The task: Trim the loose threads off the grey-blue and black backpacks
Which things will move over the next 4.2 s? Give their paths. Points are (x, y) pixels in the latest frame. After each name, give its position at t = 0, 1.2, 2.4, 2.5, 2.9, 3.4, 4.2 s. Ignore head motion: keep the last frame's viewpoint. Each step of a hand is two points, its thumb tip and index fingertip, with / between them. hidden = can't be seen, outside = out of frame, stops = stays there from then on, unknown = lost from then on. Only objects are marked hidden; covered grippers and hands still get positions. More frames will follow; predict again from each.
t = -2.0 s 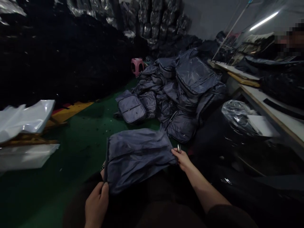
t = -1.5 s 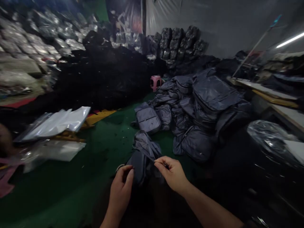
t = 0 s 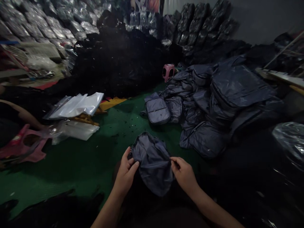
grey-blue backpack: (152, 165) (153, 162) (151, 160) (152, 161) (153, 161) (153, 164) (152, 150)
small thread snips: (177, 165) (183, 165) (180, 168) (179, 169) (180, 172) (175, 168) (166, 161)
left hand: (139, 162)/(130, 149) (137, 157)/(131, 148) (143, 185)/(146, 183) (143, 186)/(145, 184) (141, 167)/(137, 175) (140, 147)/(137, 143) (156, 162)/(157, 162)
right hand: (173, 164)/(169, 159) (174, 169)/(170, 163) (170, 173)/(170, 167) (171, 175)/(172, 169) (172, 177)/(173, 173) unknown

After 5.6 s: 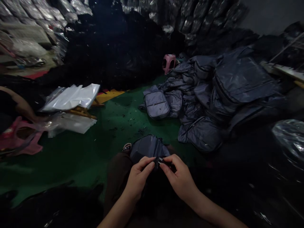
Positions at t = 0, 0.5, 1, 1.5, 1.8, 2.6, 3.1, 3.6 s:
grey-blue backpack: (150, 149) (150, 150) (150, 150) (150, 150) (151, 149) (151, 149) (151, 152) (118, 171)
small thread snips: (164, 162) (163, 161) (179, 156) (163, 166) (157, 169) (157, 161) (169, 156) (174, 153)
left hand: (154, 164)/(157, 159) (158, 167)/(162, 161) (156, 164)/(158, 162) (149, 162)/(150, 160) (150, 161)/(151, 160) (151, 162)/(151, 163) (148, 159)/(148, 159) (99, 147)/(100, 145)
right hand: (163, 165)/(163, 164) (163, 164)/(164, 163) (170, 154)/(170, 151) (158, 167)/(153, 165) (158, 172)/(148, 162) (154, 164)/(154, 160) (163, 154)/(162, 152) (168, 153)/(168, 151)

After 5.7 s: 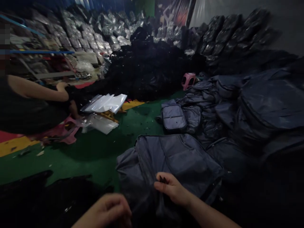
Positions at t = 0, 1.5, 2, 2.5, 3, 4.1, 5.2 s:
grey-blue backpack: (171, 168) (165, 171) (158, 179) (159, 180) (163, 177) (164, 176) (164, 179)
small thread snips: (163, 181) (148, 192) (141, 156) (141, 157) (142, 157) (137, 166) (138, 169)
left hand: (129, 197)/(129, 208) (125, 166)/(124, 168) (135, 176)/(136, 176) (137, 180)/(139, 180) (134, 169)/(132, 164) (129, 165)/(130, 165) (133, 175)/(134, 175)
right hand: (155, 185)/(163, 186) (140, 201)/(148, 199) (136, 158)/(139, 157) (131, 165)/(136, 164) (135, 162)/(139, 165) (137, 165)/(139, 166) (138, 172)/(142, 168)

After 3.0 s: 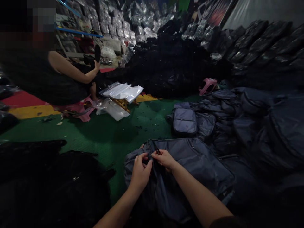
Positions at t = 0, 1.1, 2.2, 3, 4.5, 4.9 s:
grey-blue backpack: (178, 176) (179, 176) (180, 179) (181, 174) (171, 161) (175, 157)
small thread snips: (158, 151) (152, 159) (154, 161) (162, 161) (221, 177) (215, 185)
left hand: (151, 161)/(147, 155) (146, 156)/(146, 156) (148, 166)/(149, 166) (146, 158)/(145, 161) (141, 145)/(139, 143) (180, 184)/(188, 176)
right hand: (152, 154)/(153, 157) (153, 158)/(154, 159) (154, 164)/(157, 161) (159, 156)/(159, 157) (212, 179)/(212, 179) (204, 186)/(204, 188)

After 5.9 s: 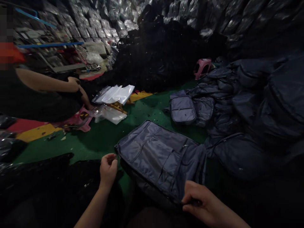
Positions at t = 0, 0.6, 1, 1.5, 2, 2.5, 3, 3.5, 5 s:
grey-blue backpack: (161, 162) (160, 163) (160, 163) (161, 163) (162, 159) (159, 153) (157, 151) (156, 152) (164, 160)
small thread snips: (195, 202) (196, 208) (196, 209) (195, 209) (218, 184) (142, 171) (140, 166) (202, 153) (219, 191)
left hand: (117, 159)/(114, 155) (106, 154)/(105, 157) (117, 155)/(116, 156) (124, 158)/(122, 162) (132, 166)/(131, 168) (134, 166)/(132, 169) (132, 165)/(131, 168) (132, 157)/(131, 159) (185, 183)/(186, 185)
right hand: (186, 210)/(186, 208) (185, 214)/(186, 214) (185, 215)/(186, 213) (187, 218)/(186, 215) (212, 190)/(211, 192) (142, 173)/(145, 168) (144, 167)/(146, 165) (200, 155)/(197, 154) (213, 186)/(223, 173)

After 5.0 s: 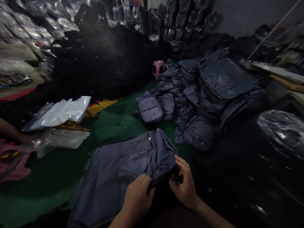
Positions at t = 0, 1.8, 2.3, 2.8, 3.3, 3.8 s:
grey-blue backpack: (124, 174) (104, 186) (96, 197) (82, 198) (104, 189) (104, 198)
small thread snips: (176, 178) (161, 137) (175, 164) (186, 170) (205, 172) (213, 177)
right hand: (173, 176)/(177, 161) (158, 139)/(149, 137) (162, 161)/(156, 162) (174, 166)/(170, 166) (186, 170)/(189, 174) (193, 175)/(197, 178)

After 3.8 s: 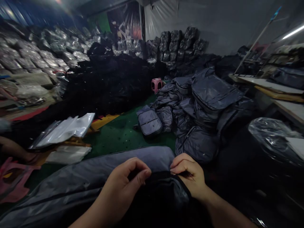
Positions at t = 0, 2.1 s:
grey-blue backpack: (102, 187) (109, 184)
small thread snips: (185, 174) (154, 153)
left hand: (150, 170)/(148, 176) (114, 181)/(118, 168)
right hand: (171, 173)/(173, 175) (150, 157)/(149, 155)

